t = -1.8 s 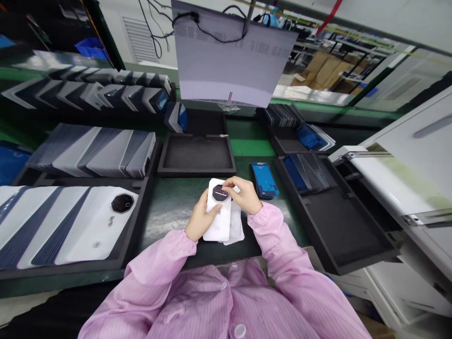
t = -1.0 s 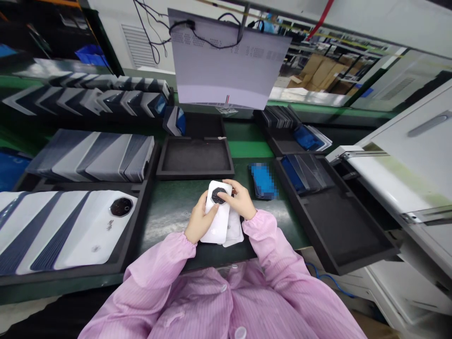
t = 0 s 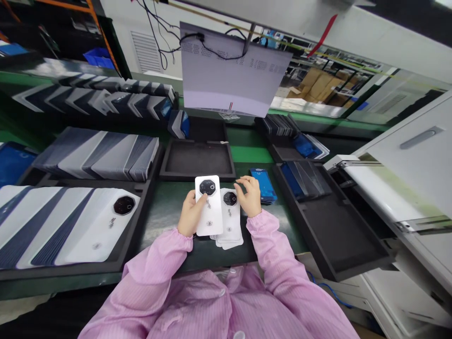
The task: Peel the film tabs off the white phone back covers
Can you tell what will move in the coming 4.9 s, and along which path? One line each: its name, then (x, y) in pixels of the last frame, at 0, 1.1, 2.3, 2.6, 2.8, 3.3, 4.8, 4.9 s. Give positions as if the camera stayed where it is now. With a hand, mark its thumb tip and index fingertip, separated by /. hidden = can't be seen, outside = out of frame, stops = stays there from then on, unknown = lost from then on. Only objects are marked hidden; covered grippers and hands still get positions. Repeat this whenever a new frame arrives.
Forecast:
white phone back cover: (208, 205) (215, 208) (217, 207) (216, 208) (216, 208) (216, 210) (218, 214) (219, 215)
left hand: (210, 193)/(204, 194) (214, 200)/(211, 196) (215, 202)/(213, 197) (215, 202)/(212, 198) (216, 201)/(212, 198) (216, 201)/(212, 198) (221, 204)/(216, 199) (222, 205)/(217, 199)
right hand: (235, 185)/(235, 182) (219, 212)/(216, 211) (222, 216)/(221, 214) (222, 212)/(220, 212) (222, 211)/(219, 211) (222, 211)/(219, 211) (222, 200)/(227, 180) (223, 200)/(225, 185)

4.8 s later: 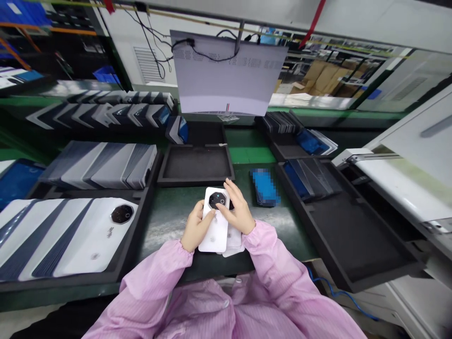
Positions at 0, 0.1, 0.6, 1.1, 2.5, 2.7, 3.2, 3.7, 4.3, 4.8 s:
white phone back cover: (215, 220) (216, 221) (228, 221) (231, 228) hidden hidden hidden hidden hidden hidden
stack of white phone back covers: (234, 240) (234, 240) (234, 240) (236, 245) (217, 233) (216, 233) (186, 239) (146, 251) (74, 242) (92, 240)
left hand: (217, 210)/(213, 204) (218, 211)/(214, 205) (231, 239)/(214, 217) (233, 249)/(219, 221) (207, 238)/(192, 220) (205, 237)/(195, 222) (196, 286)/(180, 207) (169, 257)/(146, 219) (96, 260)/(16, 256) (99, 263)/(50, 262)
right hand: (218, 205)/(222, 185) (219, 205)/(221, 189) (227, 204)/(227, 191) (231, 218)/(226, 207) (231, 227)/(228, 206) (229, 228)/(229, 211) (209, 237)/(195, 241) unknown

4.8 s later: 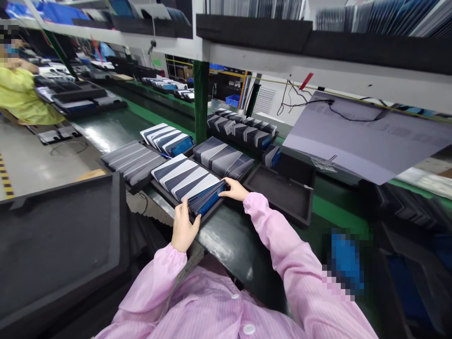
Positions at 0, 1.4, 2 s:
left hand: (199, 213)/(187, 196) (193, 206)/(175, 199) (202, 201)/(190, 190)
right hand: (218, 195)/(219, 183) (217, 180)/(216, 177) (223, 192)/(232, 182)

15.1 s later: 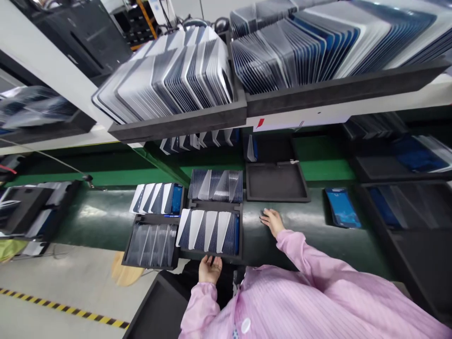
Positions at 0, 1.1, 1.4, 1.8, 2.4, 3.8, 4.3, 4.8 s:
stack of white phone back covers: (229, 233) (228, 227) (232, 229) (232, 235) (228, 232) (219, 235) (222, 235) hidden
black foam tray: (158, 311) (158, 311) (158, 311) (158, 311) (158, 311) (158, 311) outside (135, 328)
left hand: (207, 255)/(209, 254) (231, 230)/(220, 220) (240, 234)/(228, 223) (225, 240)/(215, 230) (215, 232)/(202, 226) (203, 260)/(198, 245) unknown
right hand: (266, 211)/(268, 210) (261, 199)/(259, 205) (231, 219)/(231, 211) (230, 216)/(231, 208) (224, 216)/(223, 210) (222, 217)/(222, 211) outside/(190, 307) (232, 213)/(226, 200)

